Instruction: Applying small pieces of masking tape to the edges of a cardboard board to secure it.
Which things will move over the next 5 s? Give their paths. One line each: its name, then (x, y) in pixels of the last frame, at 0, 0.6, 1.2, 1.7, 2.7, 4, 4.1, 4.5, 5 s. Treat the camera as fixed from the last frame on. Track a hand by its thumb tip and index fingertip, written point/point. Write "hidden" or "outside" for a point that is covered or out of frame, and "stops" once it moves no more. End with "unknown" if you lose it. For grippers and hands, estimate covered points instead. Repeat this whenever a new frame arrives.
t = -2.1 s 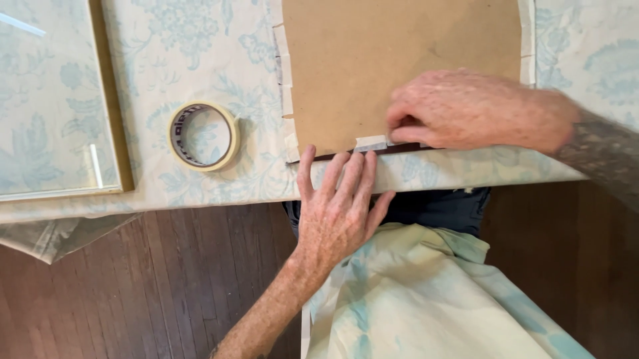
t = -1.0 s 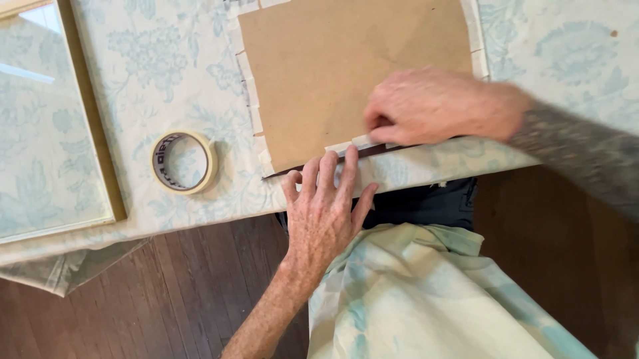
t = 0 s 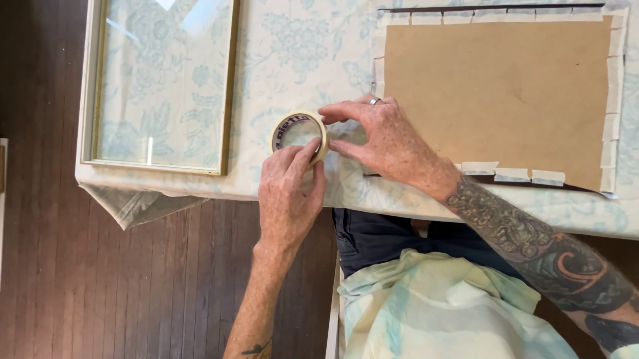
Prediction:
masking tape roll: (299, 138) (316, 133) hidden hidden (311, 132) stops
small masking tape piece: hidden hidden hidden (368, 139) (431, 167) (422, 172) stops
left hand: (318, 165)/(319, 140) (352, 147)/(359, 130) (361, 132)/(366, 132) (325, 113)/(331, 112) (430, 172)/(433, 157) (413, 169)/(419, 151) stops
right hand: (329, 145)/(316, 113) (379, 140)/(369, 125) (365, 136)/(365, 129) (377, 137)/(380, 133) (438, 179)/(434, 166) (429, 173)/(441, 149) (428, 175)/(440, 151) (427, 175)/(437, 150) (427, 175)/(434, 153)

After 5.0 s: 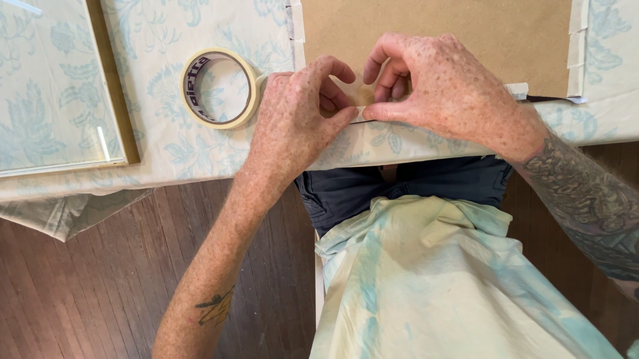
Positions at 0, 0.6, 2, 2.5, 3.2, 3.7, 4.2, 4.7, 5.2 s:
left hand: (351, 112)/(352, 88) (364, 117)/(354, 89) (344, 130)/(355, 105) (344, 121)/(357, 111) (354, 117)/(348, 117) (353, 111)/(346, 108) (350, 95)/(342, 100) (355, 102)/(348, 81) (359, 104)/(349, 79)
right hand: (369, 117)/(371, 87) (367, 119)/(368, 86) (386, 103)/(375, 98) (375, 121)/(375, 111) (371, 121)/(376, 113) (367, 118)/(378, 107) (360, 116)/(370, 101) (351, 111)/(389, 84) (362, 108)/(387, 94)

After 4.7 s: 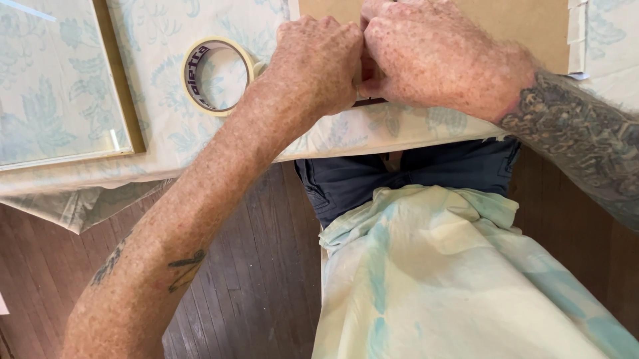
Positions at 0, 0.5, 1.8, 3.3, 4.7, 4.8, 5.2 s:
masking tape roll: (219, 76) (219, 76) (219, 76) (219, 76) (206, 75) (213, 76) (247, 66)
left hand: (352, 84)/(345, 63) (356, 86)/(346, 60) (354, 117)/(355, 82) (333, 141)/(322, 119) (252, 94)/(234, 38) (259, 89)/(247, 35) (291, 66)/(294, 62)
right hand: (347, 91)/(385, 63) (358, 88)/(384, 72) (412, 97)/(384, 73) (364, 79)/(376, 87) (268, 65)/(252, 36) (286, 68)/(274, 39) (298, 67)/(293, 51)

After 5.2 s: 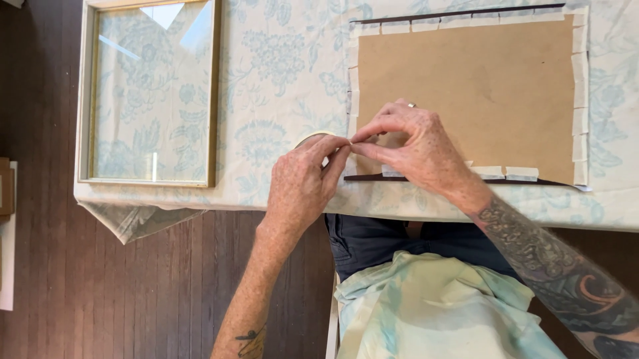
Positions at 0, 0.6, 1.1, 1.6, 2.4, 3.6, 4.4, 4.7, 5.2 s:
masking tape roll: (318, 146) (285, 136) (304, 143) stops
small masking tape piece: hidden hidden (583, 214) (584, 202) (577, 180) (564, 176) (572, 174) (576, 173) (566, 176)
left hand: (348, 150)/(350, 146) (313, 134)/(313, 125) (495, 208)/(497, 170) (580, 213)/(577, 198) (568, 174)/(580, 170) (548, 171)/(561, 163) (535, 169)/(565, 151) (549, 179)/(567, 154) (530, 175)/(556, 159)
right hand: (353, 151)/(353, 141) (399, 218)/(398, 204) (587, 224)/(601, 215) (587, 208)/(594, 202) (571, 186)/(588, 164) (557, 181)/(574, 165) (573, 169)/(585, 165) (572, 168)/(578, 154) (551, 179)/(576, 161)

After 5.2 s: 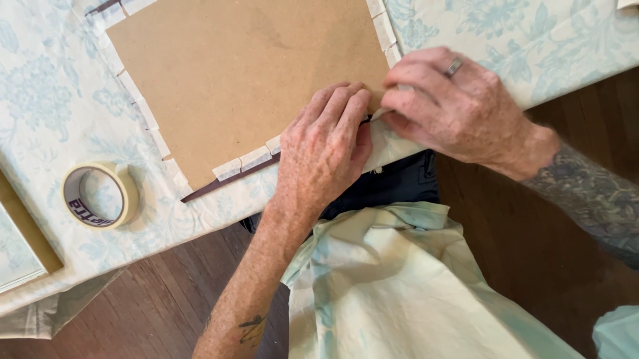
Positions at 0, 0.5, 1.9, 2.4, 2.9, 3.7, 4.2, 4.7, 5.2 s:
small masking tape piece: (382, 113) (381, 113) (388, 101) (389, 102) (392, 99) (383, 110) (383, 110) (365, 127) (371, 127)
left hand: (355, 122)/(367, 97) (360, 125)/(369, 95) (384, 113)/(378, 56) (377, 122)/(376, 48) (367, 134)/(366, 45) (361, 134)/(372, 59) (336, 144)/(352, 105) (357, 145)/(365, 115) (350, 131)/(358, 119)
right hand: (377, 117)/(386, 92) (403, 111)/(403, 111) (396, 111)/(400, 69) (399, 106)/(400, 61) (385, 112)/(388, 57) (426, 90)/(416, 49) (393, 147)/(394, 74) (377, 125)/(384, 120) (385, 135)/(371, 106)

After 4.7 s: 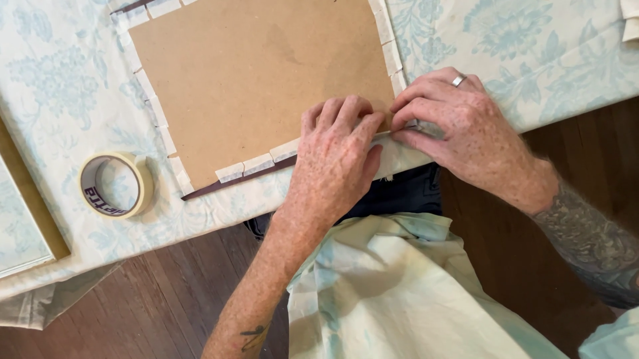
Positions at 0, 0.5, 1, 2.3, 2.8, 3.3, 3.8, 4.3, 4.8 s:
left hand: (371, 151)/(382, 122) (365, 137)/(374, 126) (368, 128)/(376, 125) (373, 122)/(363, 133) (370, 117)/(366, 130) (373, 122)/(374, 122) (375, 121)/(372, 111) (369, 126)/(368, 115) (375, 162)/(370, 136)
right hand: (392, 133)/(399, 129) (399, 143)/(387, 115) (394, 139)/(402, 126) (388, 127)/(405, 127) (389, 126)/(403, 124) (393, 131)/(409, 126) (389, 128)/(409, 120) (391, 127)/(400, 115) (429, 142)/(402, 116)

